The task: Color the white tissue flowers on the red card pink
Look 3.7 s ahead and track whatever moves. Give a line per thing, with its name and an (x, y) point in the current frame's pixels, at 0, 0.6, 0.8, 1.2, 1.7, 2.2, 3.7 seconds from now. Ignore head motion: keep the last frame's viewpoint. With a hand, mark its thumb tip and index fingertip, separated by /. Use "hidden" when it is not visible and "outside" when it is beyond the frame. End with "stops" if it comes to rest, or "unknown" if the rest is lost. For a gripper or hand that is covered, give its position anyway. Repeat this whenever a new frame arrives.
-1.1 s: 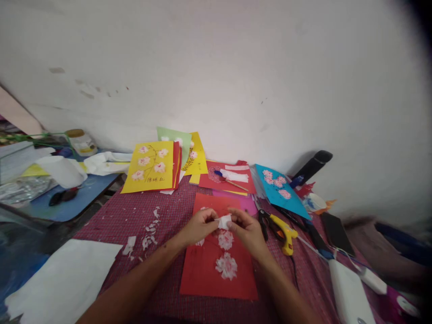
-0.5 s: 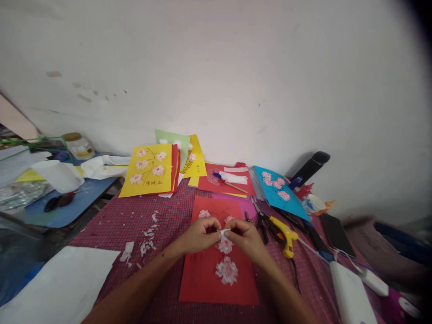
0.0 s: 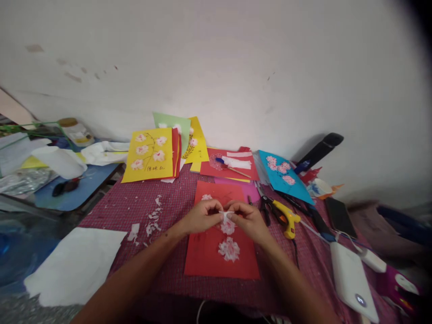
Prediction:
red card with tissue flowers: (223, 229) (223, 229) (223, 229) (223, 229) (222, 230) (217, 230) (214, 220)
small white tissue piece: (226, 216) (241, 201) (250, 194) (250, 194) (246, 195) (251, 194) hidden
left hand: (225, 217)/(221, 218) (212, 198)/(209, 200) unknown
right hand: (228, 215)/(231, 217) (242, 200)/(245, 203) (252, 193)/(255, 196) (251, 193)/(255, 197) (247, 196)/(252, 199) (253, 193)/(255, 196) (243, 201)/(243, 207)

